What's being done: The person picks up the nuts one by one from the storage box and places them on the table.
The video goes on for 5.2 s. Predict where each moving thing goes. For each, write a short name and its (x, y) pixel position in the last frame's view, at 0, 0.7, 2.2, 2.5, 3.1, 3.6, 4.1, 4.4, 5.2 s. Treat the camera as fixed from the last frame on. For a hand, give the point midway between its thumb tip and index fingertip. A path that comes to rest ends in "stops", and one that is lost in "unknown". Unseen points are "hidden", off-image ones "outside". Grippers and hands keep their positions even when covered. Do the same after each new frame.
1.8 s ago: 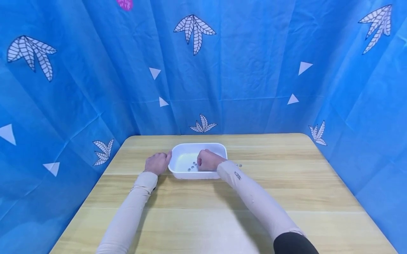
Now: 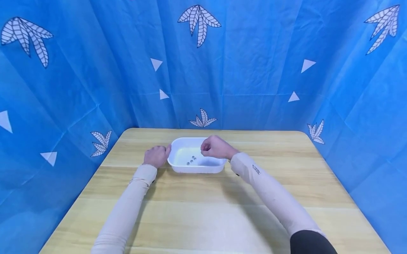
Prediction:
small metal nut: (202, 152) (217, 150) (242, 160) (243, 160) (243, 160) (243, 163) stops
right hand: (199, 154) (214, 151) (239, 161) (240, 162) (240, 162) (241, 156) (232, 143) (222, 143) (195, 159)

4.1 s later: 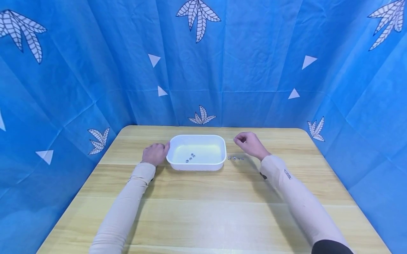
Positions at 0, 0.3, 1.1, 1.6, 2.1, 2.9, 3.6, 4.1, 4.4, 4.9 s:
right hand: (232, 141) (221, 141) (194, 157) (185, 163) (186, 164) (187, 162) (187, 158) stops

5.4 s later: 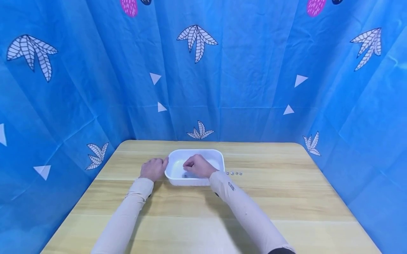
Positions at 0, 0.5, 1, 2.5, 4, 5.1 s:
small metal nut: (184, 168) (186, 168) (189, 164) (217, 158) (227, 174) (226, 175)
right hand: (180, 168) (182, 167) (186, 164) (214, 158) (225, 176) (224, 173)

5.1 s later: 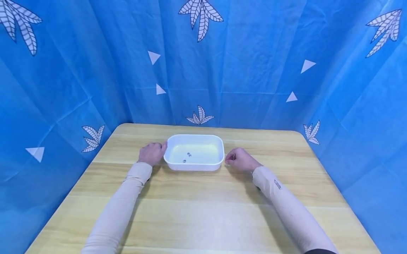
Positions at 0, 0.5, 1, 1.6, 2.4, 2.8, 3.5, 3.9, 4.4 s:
right hand: (224, 161) (216, 139) (193, 149) (185, 156) (182, 159) (180, 162) (180, 163) (183, 163) (182, 161)

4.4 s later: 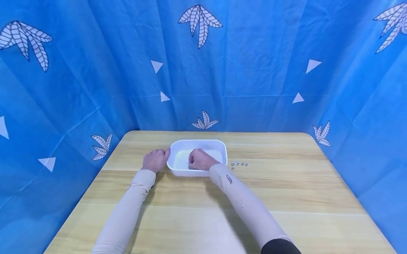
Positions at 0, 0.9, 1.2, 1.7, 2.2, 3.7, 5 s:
small metal nut: hidden (187, 160) (186, 159) (186, 155) (189, 153) (231, 153) (237, 167)
right hand: (187, 166) (183, 163) (182, 160) (183, 156) (186, 153) (228, 154) (234, 170)

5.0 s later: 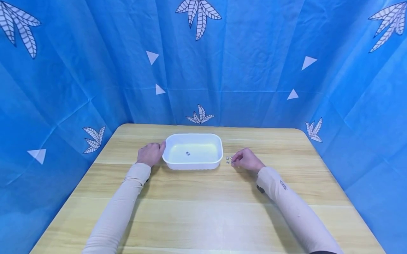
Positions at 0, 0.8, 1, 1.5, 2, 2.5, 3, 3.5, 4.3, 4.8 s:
right hand: (229, 165) (229, 164) (229, 164) (232, 151) (211, 141) (191, 147) (185, 154) stops

